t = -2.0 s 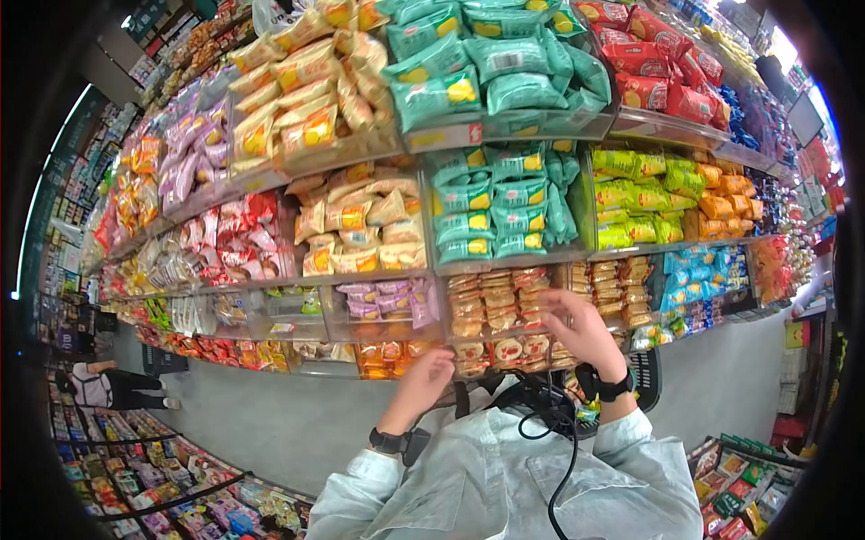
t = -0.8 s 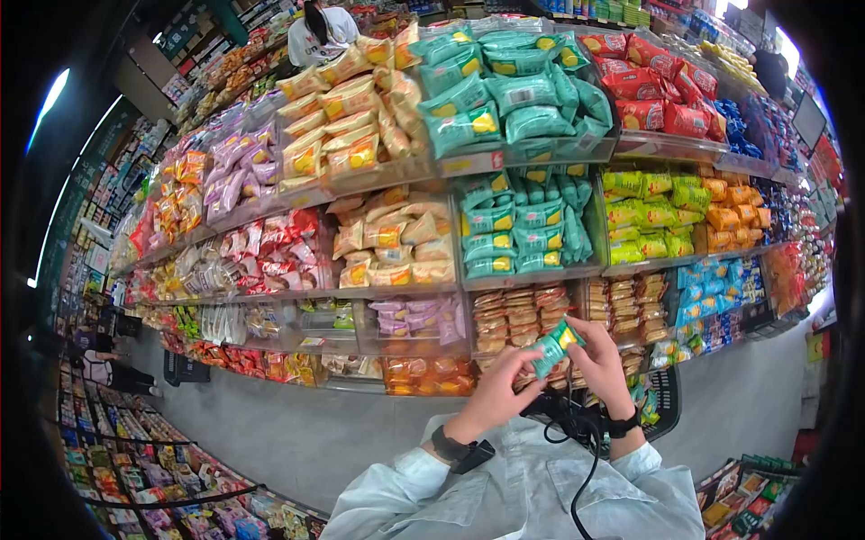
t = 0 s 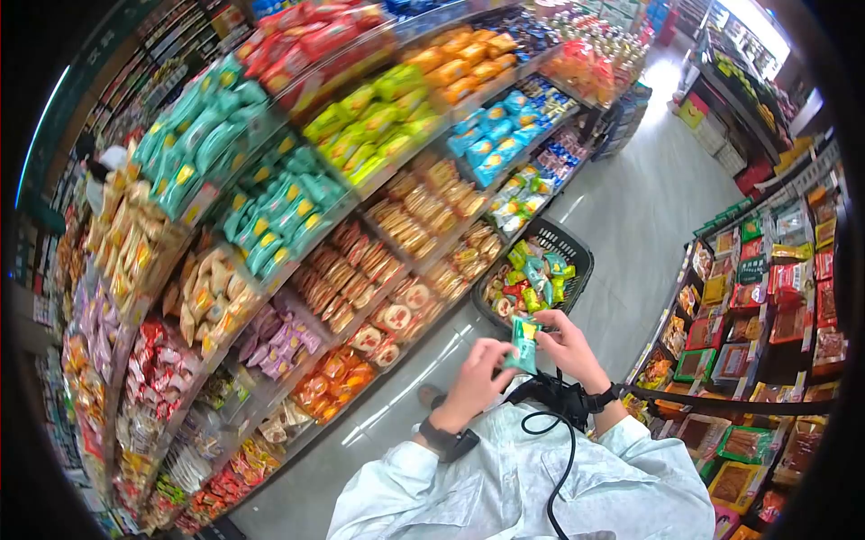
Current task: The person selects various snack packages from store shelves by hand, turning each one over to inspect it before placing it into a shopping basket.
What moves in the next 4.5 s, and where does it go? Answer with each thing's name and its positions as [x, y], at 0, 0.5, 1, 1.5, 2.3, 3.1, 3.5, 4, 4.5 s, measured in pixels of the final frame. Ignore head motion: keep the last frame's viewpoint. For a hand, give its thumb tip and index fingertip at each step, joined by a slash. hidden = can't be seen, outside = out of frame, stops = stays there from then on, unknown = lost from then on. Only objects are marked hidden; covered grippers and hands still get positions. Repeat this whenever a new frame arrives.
teal Swiss roll packet: [237, 219] [237, 219] [237, 219] [237, 219] [237, 219] [243, 218] [246, 218] [370, 308] [450, 394]
left hand: [510, 367]/[507, 347] [522, 293]/[516, 280] [534, 347]/[524, 335] [450, 400]/[439, 386] [383, 388]/[378, 381] [243, 232]/[223, 219] [254, 234]/[231, 226] [382, 338]/[358, 313] [449, 436]/[432, 399]
right hand: [538, 333]/[535, 317] [628, 295]/[626, 293] [589, 300]/[586, 294] [492, 350]/[488, 340] [394, 323]/[388, 315] [339, 225]/[333, 225] [382, 226]/[376, 224] [376, 295]/[368, 278] [462, 378]/[461, 364]

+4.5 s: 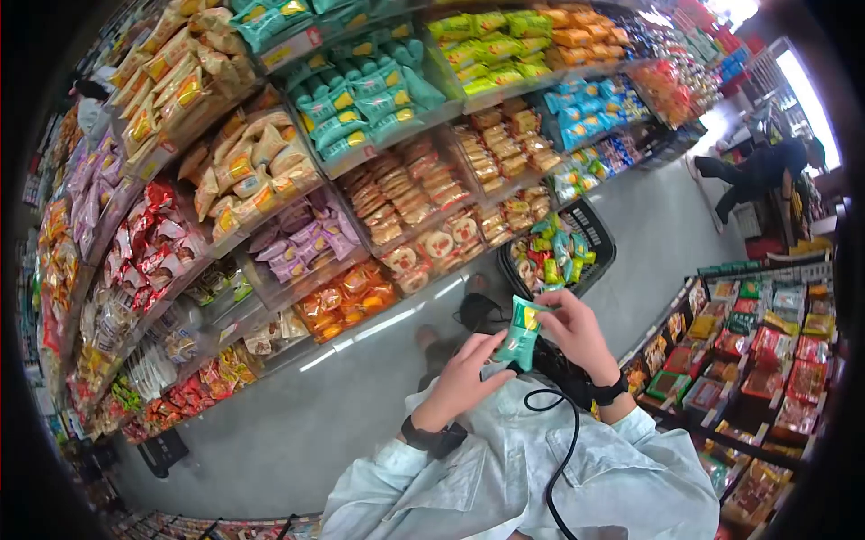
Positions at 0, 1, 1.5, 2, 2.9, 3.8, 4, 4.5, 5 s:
round rice cracker packet with red print: hidden hidden hidden hidden hidden [382, 221] [384, 220] [411, 230] [482, 337]
left hand: [513, 376]/[505, 333] [626, 280]/[623, 255] [591, 338]/[587, 326] [487, 391]/[476, 377] [409, 342]/[399, 334] [416, 234]/[395, 228] [417, 235]/[396, 227] [411, 253]/[401, 236] [469, 361]/[452, 340]
right hand: [540, 317]/[540, 303] [670, 322]/[670, 317] [638, 323]/[635, 314] [546, 370]/[542, 357] [443, 275]/[438, 264] [460, 177]/[462, 182] [466, 178]/[466, 183] [450, 222]/[443, 201] [496, 330]/[485, 307]

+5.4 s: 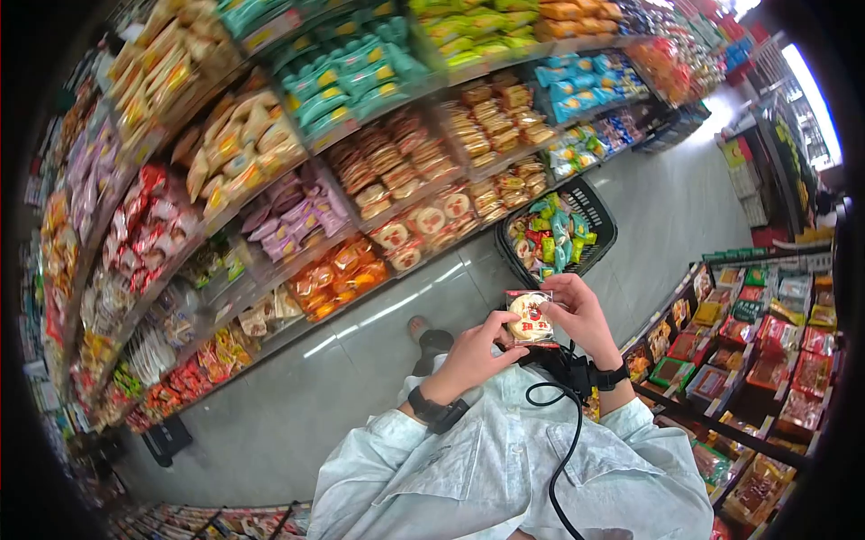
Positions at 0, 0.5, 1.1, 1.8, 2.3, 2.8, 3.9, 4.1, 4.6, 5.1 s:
round rice cracker packet with red print: [530, 317] [566, 277] [580, 242] stops
round rice cracker packet with red print: hidden hidden hidden hidden hidden [370, 195] [376, 197] [382, 198] [470, 298] [540, 321]
left hand: [522, 353]/[513, 318] [622, 243]/[612, 215] [582, 299]/[572, 281] [436, 347]/[424, 334] [405, 324]/[394, 316] [394, 211]/[385, 195] [383, 213]/[384, 199] [374, 210]/[374, 199] [459, 324]/[444, 311] [530, 354]/[513, 335]
right hand: [542, 307]/[546, 283] [670, 269]/[672, 262] [660, 274]/[658, 271] [511, 298]/[506, 287] [444, 249]/[440, 238] [430, 173]/[427, 168] [463, 186]/[459, 177] [477, 219]/[476, 207] [493, 306]/[498, 277] [556, 318]/[562, 297]

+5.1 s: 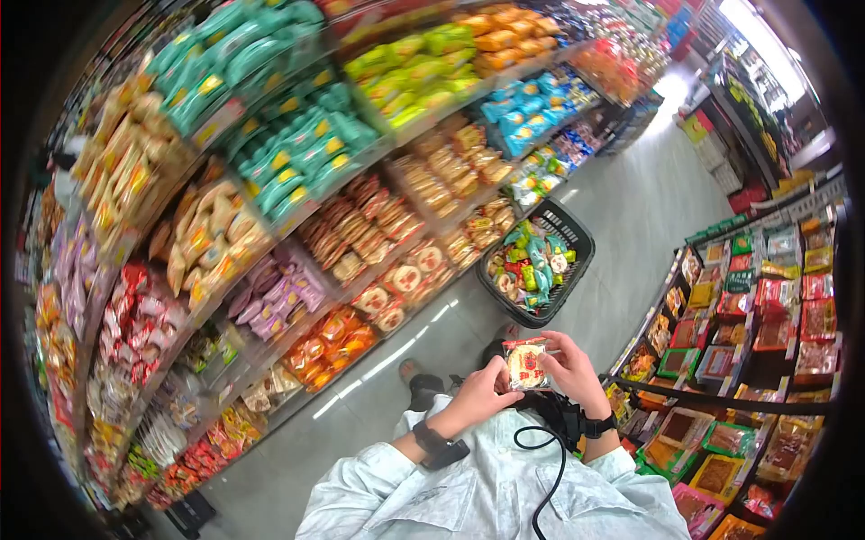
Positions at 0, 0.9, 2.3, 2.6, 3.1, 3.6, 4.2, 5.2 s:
left hand: [522, 395]/[502, 380] [543, 342]/[531, 331] [423, 293]/[414, 291] [430, 254]/[422, 254] [435, 253]/[425, 251] [435, 321]/[428, 313] [453, 303]/[445, 299] [463, 294]/[446, 271]
right hand: [541, 357]/[544, 335] [619, 300]/[616, 295] [475, 204]/[472, 194] [470, 149]/[468, 134] [468, 150]/[471, 135] [488, 197]/[490, 191] [493, 212]/[488, 205] [501, 238]/[503, 229]

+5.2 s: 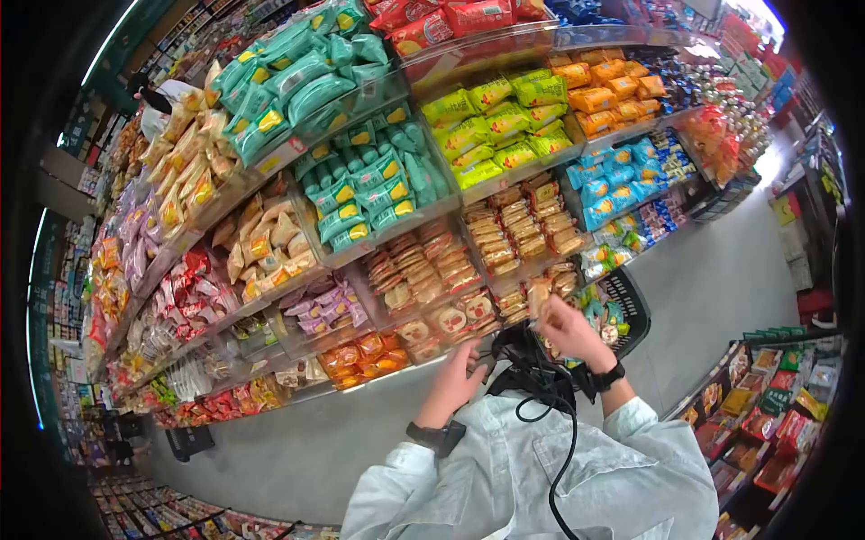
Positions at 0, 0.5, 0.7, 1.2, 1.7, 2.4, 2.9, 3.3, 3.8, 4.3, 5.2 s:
small golden-brown biscuit packet: [538, 297] [518, 436] [542, 452] [648, 404] hidden hidden hidden hidden hidden hidden hidden
cream and orange snack packet: hidden hidden hidden hidden hidden [275, 280] [275, 280] [275, 280] [275, 280] [274, 279] [442, 423]
left hand: [485, 368]/[478, 341] [505, 442]/[510, 419] [528, 463]/[519, 450] [639, 408]/[626, 398] [631, 434]/[625, 422] [494, 452]/[485, 440] [433, 464]/[427, 456] [389, 432]/[383, 428] [270, 302]/[267, 293] [270, 284]/[266, 274] [445, 434]/[437, 407]
right hand: [539, 328]/[544, 319] [541, 452]/[536, 449] [556, 453]/[558, 438] [669, 426]/[679, 404] [674, 425]/[676, 413] [571, 431]/[570, 420] [478, 428]/[474, 415] [401, 370]/[397, 358] [417, 318]/[416, 305] [421, 407]/[427, 396] [503, 476]/[515, 460]

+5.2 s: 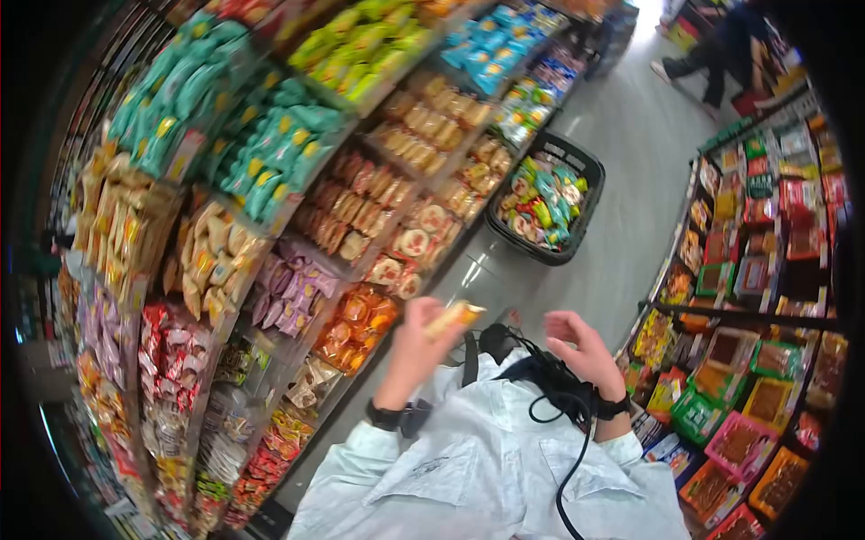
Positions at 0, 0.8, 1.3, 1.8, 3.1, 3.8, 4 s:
cream and orange snack packet: [451, 320] [619, 268] hidden hidden hidden hidden hidden
left hand: [459, 326]/[435, 304] [611, 284]/[619, 239] [528, 157]/[524, 138] [619, 202]/[606, 193] [473, 389]/[457, 384] [381, 315]/[368, 316] [364, 311]/[347, 310]
right hand: [548, 342]/[549, 320] [638, 260]/[633, 254] [664, 219]/[662, 213] [664, 204]/[657, 194] [487, 333]/[474, 325] [278, 177]/[274, 168] [275, 181]/[272, 172]

